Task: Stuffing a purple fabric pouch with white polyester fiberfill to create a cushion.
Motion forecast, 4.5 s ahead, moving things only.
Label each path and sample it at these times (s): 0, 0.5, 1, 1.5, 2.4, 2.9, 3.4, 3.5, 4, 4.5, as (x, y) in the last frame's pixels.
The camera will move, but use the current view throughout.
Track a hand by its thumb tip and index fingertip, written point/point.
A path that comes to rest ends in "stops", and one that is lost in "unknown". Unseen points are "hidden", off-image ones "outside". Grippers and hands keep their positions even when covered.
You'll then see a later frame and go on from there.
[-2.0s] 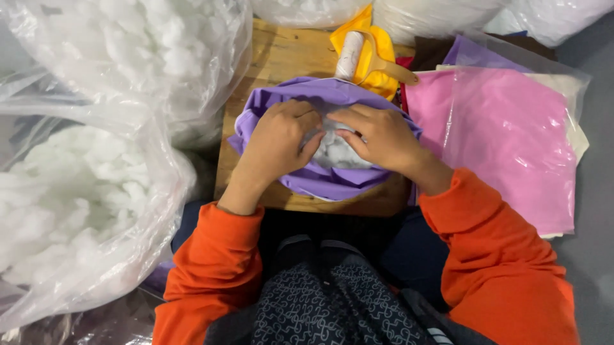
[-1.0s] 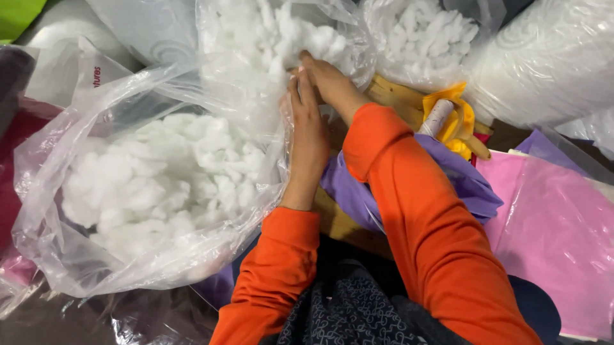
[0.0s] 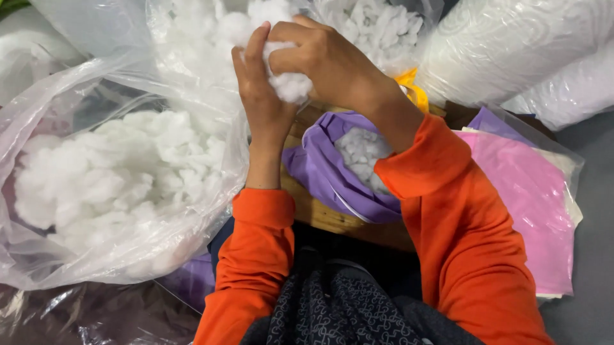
purple fabric pouch: (353, 168) (353, 168) (397, 171) (372, 165) (395, 172) (389, 171) (407, 165) (407, 165) (407, 165) (399, 171)
clump of white fiberfill: (286, 67) (384, 133) (356, 136) (366, 139) (357, 135) (353, 139) (381, 152) (381, 158) (328, 129) (358, 135)
left hand: (299, 73)/(262, 29) (379, 131)/(353, 98) (408, 143)/(388, 110) (344, 164)/(331, 139) (340, 172)/(326, 141) (338, 175)/(324, 142) (342, 183)/(329, 146) (343, 182)/(330, 145) (344, 183)/(332, 144) (342, 188)/(331, 145)
right hand: (307, 61)/(289, 74) (396, 145)/(391, 107) (407, 174)/(394, 150) (385, 171)/(387, 167) (393, 162)/(391, 153) (375, 183)/(376, 160) (404, 170)/(418, 123) (407, 163)/(409, 146) (418, 174)/(406, 146) (390, 164)/(390, 147)

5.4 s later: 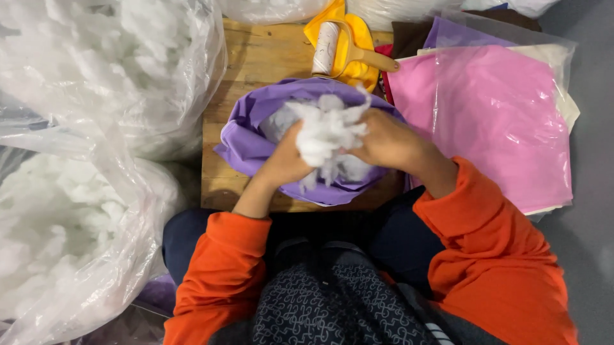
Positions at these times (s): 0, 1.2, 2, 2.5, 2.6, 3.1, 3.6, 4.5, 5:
purple fabric pouch: (309, 144) (309, 144) (309, 144) (309, 144) (309, 144) (309, 144) (309, 144) (286, 139) (286, 133)
clump of white fiberfill: (328, 134) (305, 139) (266, 116) (306, 142) (308, 144) (320, 137) (322, 141) (313, 132) hidden
left hand: (281, 184)/(256, 135) (335, 193)/(308, 107) (277, 120)/(272, 95) (282, 123)/(292, 94) (276, 123)/(293, 97) (316, 152)/(314, 105) (293, 143)/(300, 128) (280, 144)/(277, 111) (214, 107)/(190, 100)
right hand: (329, 148)/(339, 134) (320, 154)/(303, 144) (328, 147)/(330, 144) (312, 162)/(311, 126) (319, 141)/(316, 137) (335, 156)/(320, 109) (336, 139)/(326, 124) (365, 103)/(361, 98) (368, 116)/(382, 128)

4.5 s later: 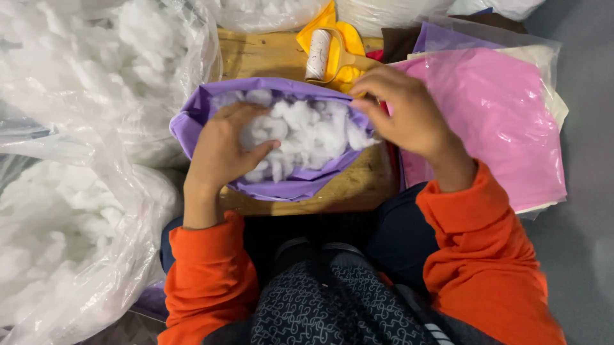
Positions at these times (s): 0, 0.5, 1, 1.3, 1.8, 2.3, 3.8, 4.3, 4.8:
purple fabric pouch: (280, 139) (280, 134) (309, 127) (321, 129) (306, 131) (313, 131) (305, 128) stops
left hand: (275, 145)/(271, 113) (210, 111)/(187, 104) (192, 94)/(173, 98) (258, 101)/(242, 94) (266, 146)/(257, 139) (283, 147)/(289, 132) (283, 131)/(282, 106) (292, 140)/(290, 124) (273, 140)/(271, 123)
right hand: (356, 103)/(352, 99) (360, 116)/(374, 127) (427, 109)/(437, 114) (390, 101)/(411, 74) (348, 154)/(337, 117) (317, 140)/(314, 130) (369, 116)/(359, 97) (343, 127)/(339, 124) (312, 145)/(312, 135)

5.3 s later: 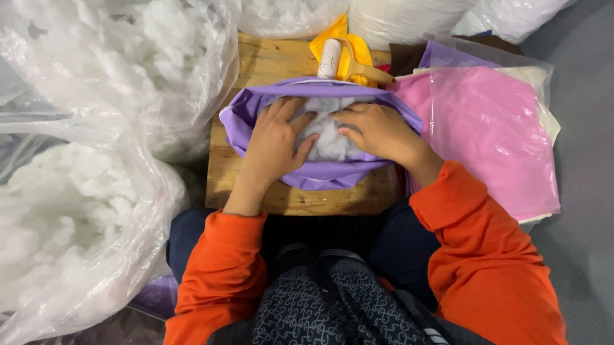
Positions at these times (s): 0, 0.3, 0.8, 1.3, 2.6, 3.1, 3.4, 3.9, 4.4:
purple fabric pouch: (320, 132) (319, 131) (320, 138) (320, 137) (314, 149) (316, 143) stops
clump of white fiberfill: hidden hidden hidden hidden hidden (55, 237) (62, 227) outside (297, 140)
left hand: (314, 140)/(314, 119) (315, 169)/(314, 157) (319, 180)/(313, 185) (327, 181)/(317, 183) (203, 136)/(207, 126) (42, 264)/outside (101, 237)/outside outside (361, 204)/(317, 104)
right hand: (339, 130)/(332, 121) (326, 159)/(321, 144) (331, 167)/(331, 156) (337, 147)/(322, 130) (313, 117)/(319, 115) (67, 248)/outside (83, 213)/(53, 224) (31, 202)/(40, 174) (307, 173)/(325, 145)

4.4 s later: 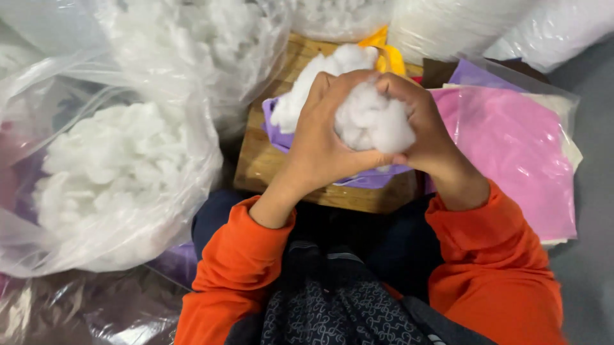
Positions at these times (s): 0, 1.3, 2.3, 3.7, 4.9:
purple fabric pouch: (341, 149) (341, 149) (341, 149) (349, 124) (353, 105)
clump of white fiberfill: (353, 105) (341, 109) (358, 121) (344, 138) hidden
left hand: (403, 167)/(376, 75) (343, 103)/(336, 89) (355, 119)/(360, 106) (335, 134)/(339, 118) (275, 72)/(287, 63)
right hand: (356, 136)/(374, 116) (387, 126)/(388, 105) (369, 126)/(371, 126) (368, 151)/(348, 129) (441, 89)/(424, 86)

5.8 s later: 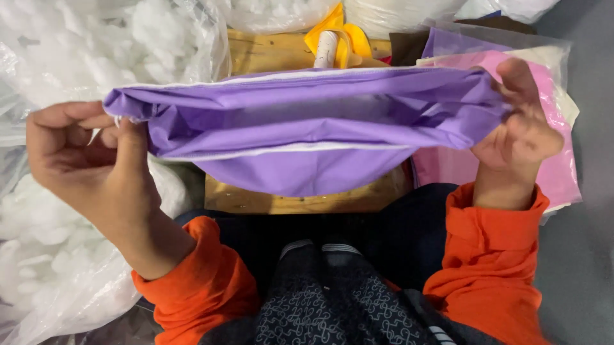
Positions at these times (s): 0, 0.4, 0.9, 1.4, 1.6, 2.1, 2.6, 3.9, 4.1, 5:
purple fabric pouch: (307, 129) (318, 142) (329, 97) (314, 138) (312, 136) (303, 131) (309, 129) (307, 143) (302, 145) (306, 148)
left hand: (124, 106)/(98, 116) (134, 135)/(144, 111) (179, 176)/(216, 171) (276, 205)/(278, 181) (245, 209)/(242, 161) (315, 175)/(306, 128) (281, 150)/(288, 120) (308, 119)/(305, 90) (288, 106)/(275, 81) (305, 125)/(298, 91)
right hand: (500, 123)/(498, 71) (508, 91)/(530, 89) (502, 122)/(490, 78) (359, 172)/(350, 166) (359, 163)/(344, 153) (348, 142)/(346, 106) (301, 135)/(288, 102) (320, 120)/(315, 88) (319, 103)/(324, 65) (328, 115)/(330, 86)

